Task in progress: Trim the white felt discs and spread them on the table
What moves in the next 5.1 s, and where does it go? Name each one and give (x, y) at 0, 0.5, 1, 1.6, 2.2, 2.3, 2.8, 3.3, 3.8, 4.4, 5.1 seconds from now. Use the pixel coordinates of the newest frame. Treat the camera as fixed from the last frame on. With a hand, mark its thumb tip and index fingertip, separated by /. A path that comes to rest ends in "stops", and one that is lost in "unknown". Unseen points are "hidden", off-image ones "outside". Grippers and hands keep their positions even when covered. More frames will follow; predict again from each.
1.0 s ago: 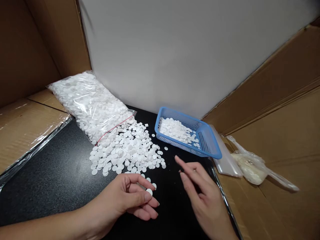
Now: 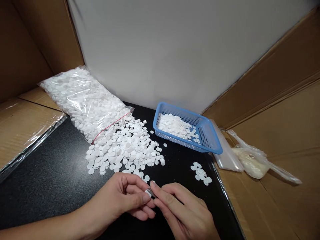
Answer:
metal thread snips: (155, 197) (154, 197) (153, 198) (152, 200) (167, 198) (166, 219) (185, 168) stops
white felt disc: (148, 193) (148, 194) (147, 194) (147, 195) (147, 196) (147, 196) (152, 211) hidden hidden (132, 210) (132, 210)
white felt disc: (153, 184) (153, 184) (153, 184) (153, 184) (153, 184) (153, 184) (153, 184) (153, 184) (147, 193) (149, 203) (149, 203)
left hand: (158, 195)/(155, 198) (158, 196)/(155, 200) (157, 195)/(154, 196) (156, 197)/(156, 201) (156, 196)/(155, 188) (156, 199)/(154, 176) (155, 213)/(149, 221) (127, 235)/outside (130, 204)/(132, 217) (117, 178)/(117, 184) (130, 186)/(132, 195)
right hand: (164, 199)/(148, 182) (164, 198)/(147, 186) (167, 195)/(152, 181) (162, 200)/(148, 187) (164, 200)/(152, 181) (155, 227)/(151, 202) (179, 164)/(175, 157) (164, 172)/(159, 174) (149, 194)/(151, 202) (154, 191)/(153, 199) (153, 185)/(148, 190)

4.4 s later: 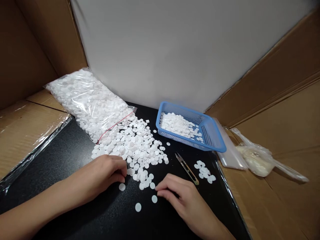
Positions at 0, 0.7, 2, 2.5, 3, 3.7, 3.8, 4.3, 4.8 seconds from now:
metal thread snips: (187, 169) (187, 169) (195, 161) (153, 194) (151, 196) (150, 196) (150, 196) (172, 167) (182, 162)
white felt disc: hidden (153, 183) (143, 189) (145, 193) (145, 194) (145, 195) (145, 195) (144, 195) (146, 200)
left hand: (123, 176)/(123, 182) (135, 183)/(138, 192) (152, 185)/(146, 189) (154, 192)/(148, 193) (155, 196)/(149, 196) (156, 196)/(150, 197) (156, 194)/(150, 196) (155, 198)/(149, 199) (152, 204)/(151, 205)
right hand: (159, 188)/(158, 196) (158, 183)/(153, 187) (192, 161)/(185, 148) (161, 193)/(148, 178) (160, 195)/(146, 182) (160, 196)/(145, 184) (159, 195)/(146, 184) (174, 172)/(169, 158) (182, 164)/(178, 154)

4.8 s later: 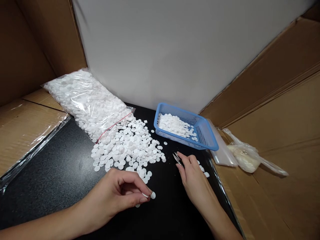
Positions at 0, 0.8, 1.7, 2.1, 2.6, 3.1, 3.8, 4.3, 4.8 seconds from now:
metal thread snips: (179, 161) (160, 180) (149, 191) (149, 191) (148, 191) (148, 193) (149, 187) stops
white felt disc: (146, 195) (143, 184) (143, 188) (144, 188) (144, 188) (144, 191) (142, 183) (143, 185) (143, 186)
left hand: (152, 198)/(150, 200) (152, 186)/(150, 186) (155, 190)/(149, 197) (155, 187)/(149, 195) (155, 189)/(148, 197) (154, 192)/(150, 201) (153, 181)/(147, 188) (154, 183)/(149, 191) (153, 185)/(150, 192)
right hand: (179, 162)/(175, 153) (163, 185)/(156, 167) (154, 193)/(146, 179) (155, 193)/(146, 179) (155, 193)/(146, 181) (155, 194)/(145, 184) (154, 193)/(147, 176) stops

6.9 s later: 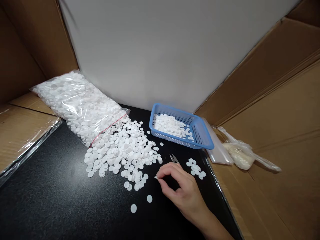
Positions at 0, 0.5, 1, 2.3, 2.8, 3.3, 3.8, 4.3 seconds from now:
white felt disc: (157, 177) (156, 181) (149, 193) hidden hidden hidden hidden hidden
white felt disc: hidden hidden hidden (129, 189) (131, 208) stops
white felt disc: hidden hidden hidden hidden hidden (130, 189) (128, 201) (128, 202)
white felt disc: hidden hidden hidden hidden hidden (143, 196) (150, 198) (151, 208)
right hand: (163, 176)/(160, 180) (163, 178)/(160, 182) (158, 190)/(151, 199) (153, 197)/(152, 200) (145, 188)/(141, 185) (144, 194)/(149, 203) (153, 191)/(157, 199) (149, 196)/(143, 200)

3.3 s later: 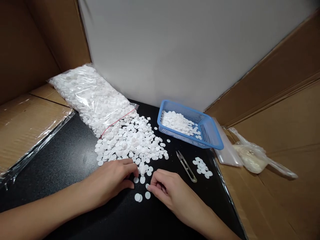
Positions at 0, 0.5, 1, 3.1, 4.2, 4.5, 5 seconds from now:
white felt disc: (136, 179) (134, 189) stops
white felt disc: (148, 187) (155, 189) (156, 200) stops
left hand: (130, 182)/(137, 181) (135, 186)/(135, 191) (139, 178)/(141, 185) unknown
right hand: (150, 184)/(154, 193) (159, 182)/(163, 190) (154, 187)/(150, 190) unknown

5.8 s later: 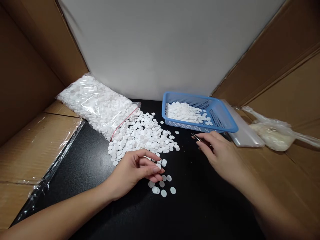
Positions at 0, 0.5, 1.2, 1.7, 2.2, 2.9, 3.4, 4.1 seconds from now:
metal thread snips: (199, 140) (164, 168) (162, 171) (164, 175) (162, 174) (162, 174) (163, 176) (186, 150)
white felt disc: (158, 166) (157, 166) (158, 171) (157, 174) (157, 173) (157, 174) (156, 176) (155, 191)
left hand: (165, 167)/(159, 163) (163, 168)/(162, 165) (165, 172)/(163, 172) (165, 175)/(162, 175) (165, 174)/(164, 176) (165, 174)/(163, 175) (166, 178)/(162, 180) (158, 193)/(159, 196)
right hand: (196, 141)/(191, 138) (170, 170)/(157, 155) (171, 171)/(156, 160) (170, 172)/(156, 163) (170, 173)/(156, 164) (170, 173)/(154, 164) (170, 174)/(155, 167) (184, 152)/(182, 147)

